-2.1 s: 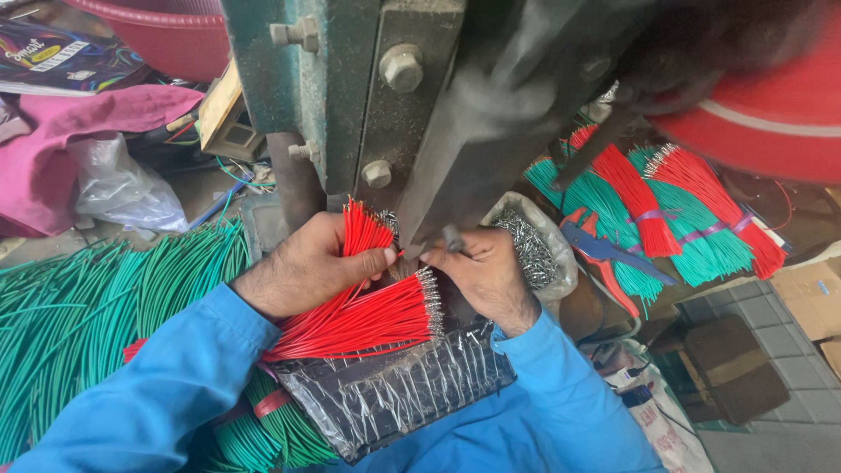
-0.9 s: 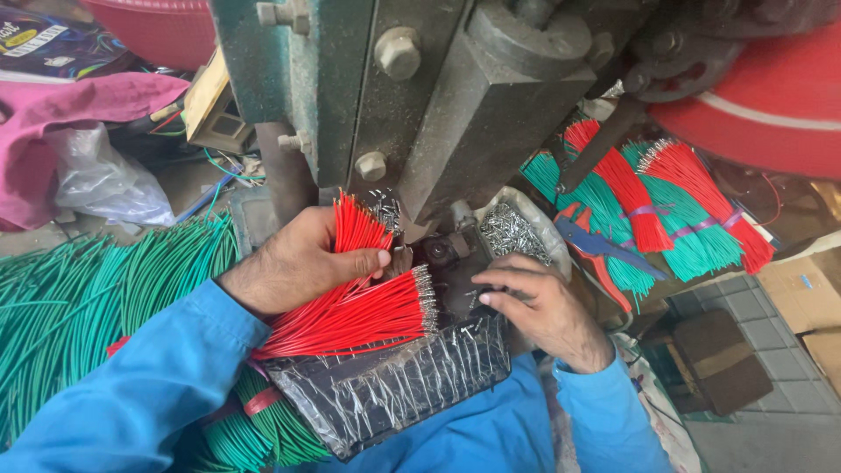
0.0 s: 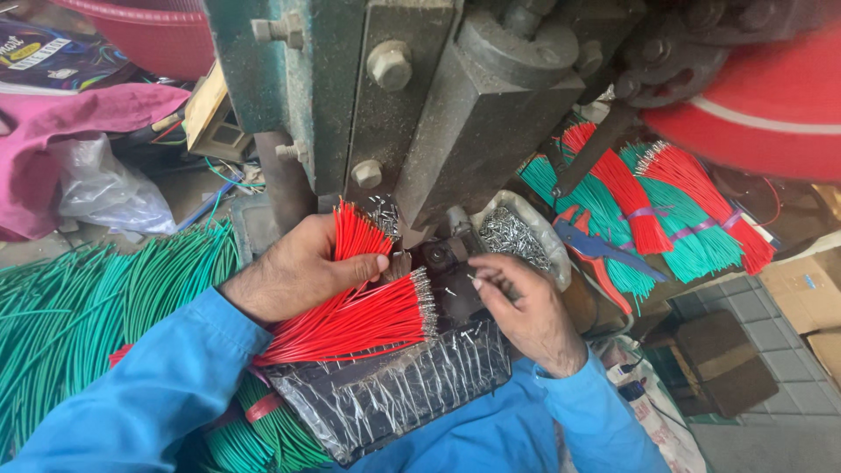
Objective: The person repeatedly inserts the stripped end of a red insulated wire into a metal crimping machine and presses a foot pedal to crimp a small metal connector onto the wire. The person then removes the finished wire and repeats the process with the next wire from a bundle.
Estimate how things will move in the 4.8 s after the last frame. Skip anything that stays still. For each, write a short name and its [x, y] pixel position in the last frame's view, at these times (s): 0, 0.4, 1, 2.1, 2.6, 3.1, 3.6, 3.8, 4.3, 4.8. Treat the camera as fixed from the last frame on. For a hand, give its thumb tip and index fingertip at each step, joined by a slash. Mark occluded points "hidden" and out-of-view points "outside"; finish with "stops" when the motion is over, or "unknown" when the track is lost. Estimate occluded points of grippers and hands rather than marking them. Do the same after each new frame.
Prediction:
small metal connector: [472, 279] [415, 251] hidden hidden hidden hidden hidden hidden hidden hidden
small metal connector: hidden hidden hidden hidden hidden hidden hidden hidden [464, 287] [450, 254]
left hand: [382, 264]/[388, 259] [380, 262]/[383, 261] [382, 260]/[382, 263] [379, 260]/[386, 255] [379, 261]/[386, 262] [389, 285]/[389, 262] [382, 266]/[388, 260] [385, 271]/[388, 261] [383, 265]/[388, 260] [382, 263]/[389, 262]
right hand: [480, 289]/[474, 266] [438, 259]/[434, 243] [420, 255]/[418, 251] [428, 251]/[421, 246] [418, 254]/[415, 249] [476, 338]/[470, 319] [478, 291]/[476, 284] [473, 299]/[474, 295] [479, 292]/[473, 279] [463, 253]/[455, 246]

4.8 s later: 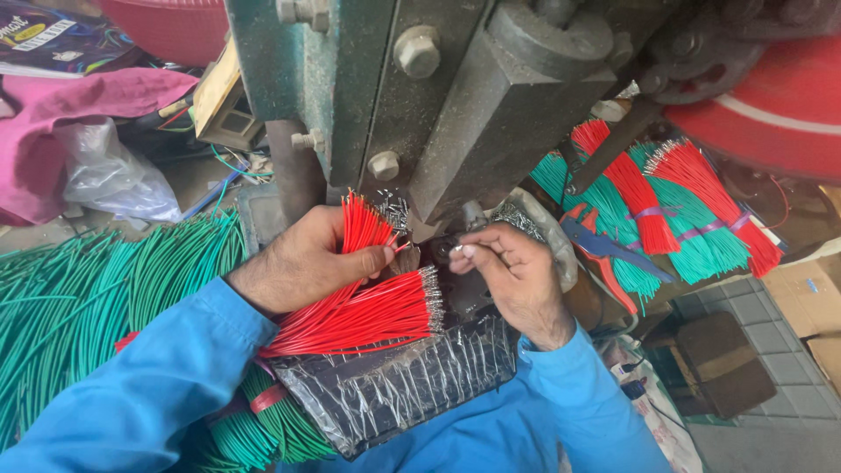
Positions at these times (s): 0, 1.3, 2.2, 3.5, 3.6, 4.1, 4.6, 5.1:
small metal connector: hidden hidden [442, 243] [412, 243] [411, 243] hidden hidden hidden
right hand: [469, 249]/[461, 241] [425, 248]/[425, 245] [461, 250]/[454, 240] [425, 247]/[421, 247] [426, 248]/[422, 247] [456, 277]/[447, 270] [498, 339]/[482, 310] [476, 285]/[464, 266]

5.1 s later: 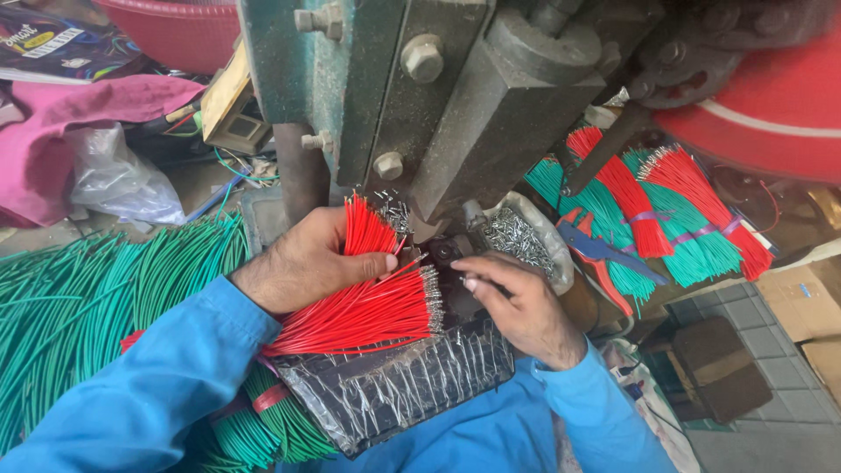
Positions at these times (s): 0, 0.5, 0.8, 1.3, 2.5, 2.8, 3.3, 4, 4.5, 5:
bundle of red wires: [342, 304] [341, 304] [341, 305] [340, 306] [354, 347] [349, 308] [348, 306] [345, 308] [351, 315] [341, 315]
small metal connector: [467, 275] [424, 246] [416, 248] [414, 248] hidden hidden hidden hidden hidden hidden
left hand: [392, 265]/[395, 256] [388, 256]/[390, 256] [386, 259]/[392, 254] [386, 260]/[392, 254] [406, 322]/[398, 300] [389, 266]/[397, 259] [391, 261]/[394, 261] [389, 255]/[388, 259] [394, 281]/[389, 266] [377, 256]/[385, 255]
right hand: [475, 288]/[463, 269] [433, 245]/[429, 244] [426, 250]/[421, 248] [425, 250]/[421, 248] [460, 346]/[473, 333] [469, 281]/[463, 265] [426, 251]/[422, 249] [425, 254]/[421, 250] [421, 318]/[422, 281] [400, 354]/[403, 296]

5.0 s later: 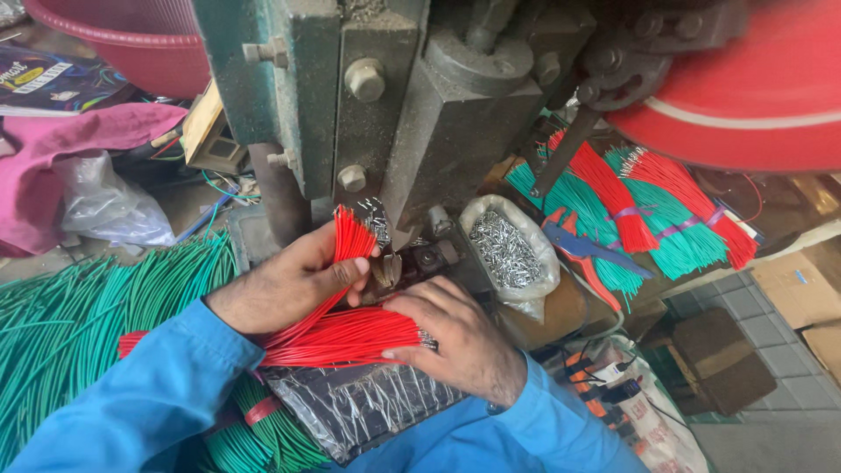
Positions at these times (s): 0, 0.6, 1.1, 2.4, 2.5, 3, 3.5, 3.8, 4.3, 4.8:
right hand: [390, 359]/[390, 302] [468, 273]/[467, 254] [500, 251]/[496, 240] [482, 308]/[474, 296] [476, 297]/[469, 284] [457, 284]/[456, 271] [413, 254]/[405, 250] [411, 257]/[406, 253] [442, 285]/[435, 277] [468, 295]/[465, 289]

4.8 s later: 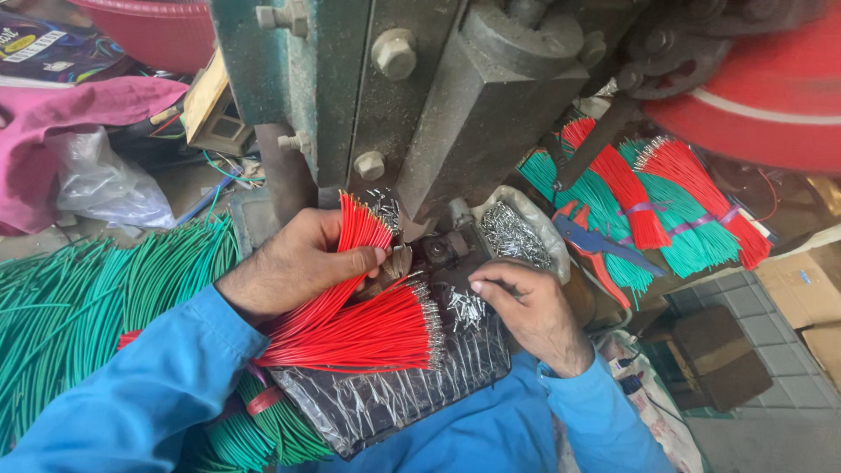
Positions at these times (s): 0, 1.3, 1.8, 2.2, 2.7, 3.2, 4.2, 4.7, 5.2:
right hand: [476, 288]/[472, 282] [421, 247]/[414, 241] [419, 250]/[415, 247] [462, 286]/[456, 275] [477, 265]/[468, 253] [431, 248]/[424, 241] [418, 248]/[414, 246] [460, 275]/[453, 265] [470, 294]/[471, 285]

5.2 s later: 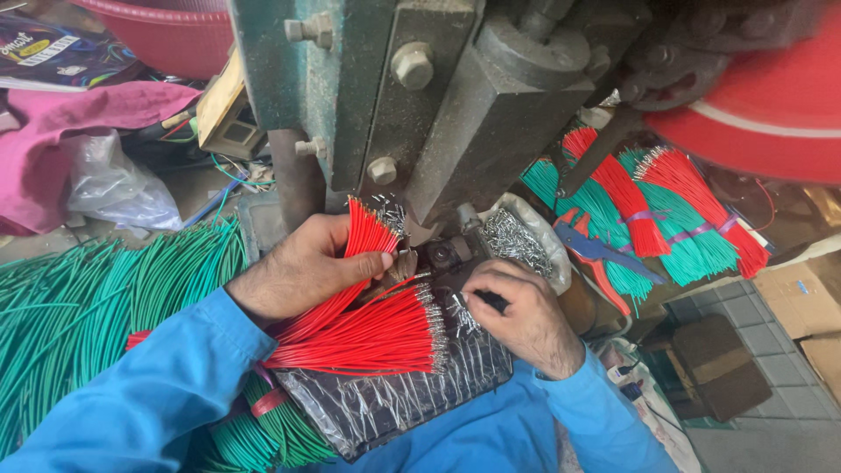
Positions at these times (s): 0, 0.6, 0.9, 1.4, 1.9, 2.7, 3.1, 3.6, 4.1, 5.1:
small metal connector: hidden [473, 276] [468, 276] [465, 276] [461, 276] [460, 258] [421, 249] [409, 250] hidden hidden
right hand: [472, 300]/[473, 290] [483, 277]/[477, 270] [477, 280]/[470, 271] [458, 284]/[454, 273] [469, 282]/[466, 272] [473, 262]/[465, 249] [433, 252]/[430, 247] [423, 253]/[419, 250] [453, 277]/[445, 266] [433, 258]/[426, 251]

